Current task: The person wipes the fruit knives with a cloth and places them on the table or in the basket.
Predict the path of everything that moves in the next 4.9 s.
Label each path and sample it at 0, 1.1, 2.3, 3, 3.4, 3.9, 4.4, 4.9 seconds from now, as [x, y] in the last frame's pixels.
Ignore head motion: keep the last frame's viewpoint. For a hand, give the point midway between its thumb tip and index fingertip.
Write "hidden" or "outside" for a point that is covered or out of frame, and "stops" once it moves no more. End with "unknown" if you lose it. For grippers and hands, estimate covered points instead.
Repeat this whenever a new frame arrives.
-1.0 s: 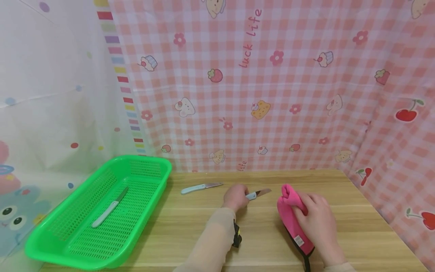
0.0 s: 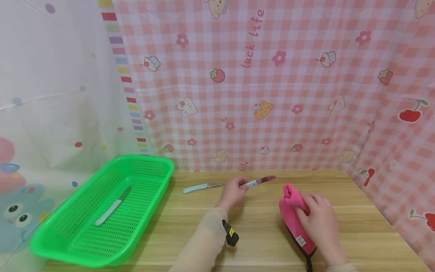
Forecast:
fruit knife with light blue handle: [254, 184] [240, 181] [233, 187] [232, 186] [231, 186] [231, 187] [231, 188] [228, 186]
pink cloth with black trim: [295, 218] [278, 213] [249, 205] [248, 202] [251, 198] [257, 193] [261, 191] [266, 192]
left hand: [247, 183] [234, 182] [229, 187] [227, 186] [226, 187] stops
right hand: [292, 196] [276, 192] [245, 184] [244, 181] [249, 176] [255, 172] [259, 170] [265, 170]

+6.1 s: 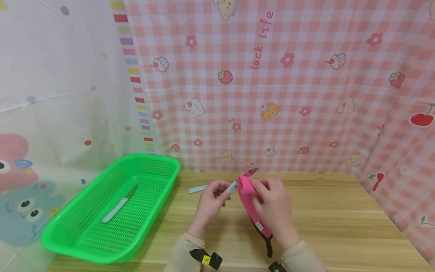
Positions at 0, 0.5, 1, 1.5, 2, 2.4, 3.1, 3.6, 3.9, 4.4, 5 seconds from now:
pink cloth with black trim: [252, 206] [251, 205] [252, 203] [260, 198] [264, 196] [267, 195] [260, 202] [251, 207] [250, 207] [250, 207] [254, 204]
right hand: [248, 184] [247, 184] [249, 181] [258, 176] [262, 174] [266, 173] [259, 181] [248, 185] [246, 185] [245, 186] [250, 182]

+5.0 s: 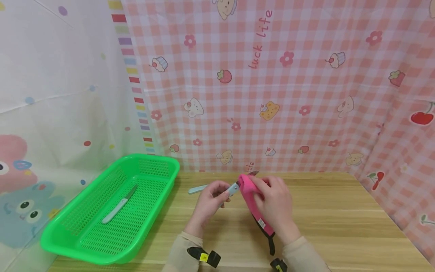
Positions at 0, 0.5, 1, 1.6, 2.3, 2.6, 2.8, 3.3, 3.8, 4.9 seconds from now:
pink cloth with black trim: [254, 204] [260, 199] [266, 198] [273, 201] [273, 204] [273, 204] [273, 205] [271, 207] [264, 211] [254, 213]
right hand: [249, 182] [258, 177] [263, 175] [271, 177] [273, 181] [273, 182] [273, 182] [270, 184] [264, 187] [251, 187]

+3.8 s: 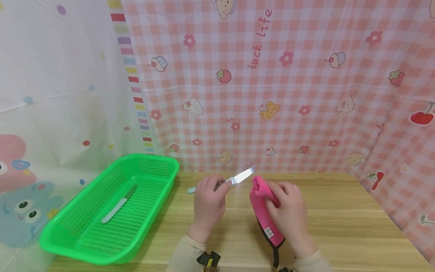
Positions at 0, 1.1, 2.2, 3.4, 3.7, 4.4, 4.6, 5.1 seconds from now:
fruit knife with light blue handle: [231, 181] [236, 185] [239, 187] stops
pink cloth with black trim: [264, 211] [253, 213] [272, 202] [254, 213] [255, 212] [263, 206] [267, 205] [273, 203]
left hand: [227, 182] [233, 187] stops
right hand: [263, 187] [250, 187] [271, 177] [252, 187] [251, 187] [262, 182] [265, 180] [271, 178]

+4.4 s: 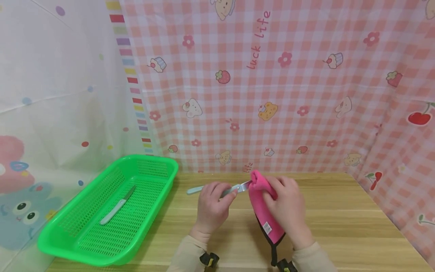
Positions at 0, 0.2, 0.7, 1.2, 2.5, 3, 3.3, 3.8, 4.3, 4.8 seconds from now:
fruit knife with light blue handle: [239, 188] [238, 188] [238, 189] [238, 188] [240, 194] [237, 195] [235, 196] [224, 187] [203, 169] [178, 161]
pink cloth with black trim: [262, 206] [266, 205] [272, 203] [277, 203] [259, 218] [270, 214] [275, 213] [284, 214] [290, 217] [295, 219]
left hand: [233, 189] [233, 189] [233, 189] [233, 188] [235, 193] [233, 194] [231, 194] [218, 186] [198, 170] [175, 162]
right hand: [261, 182] [264, 180] [270, 178] [276, 178] [253, 192] [264, 188] [270, 187] [281, 189] [288, 192] [292, 193]

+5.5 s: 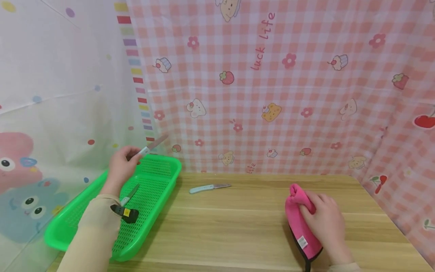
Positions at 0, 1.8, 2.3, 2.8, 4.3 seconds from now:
fruit knife with light blue handle: [144, 152] [135, 197] [135, 200] stops
left hand: [144, 153] [134, 196] [135, 199] [137, 190] [210, 170]

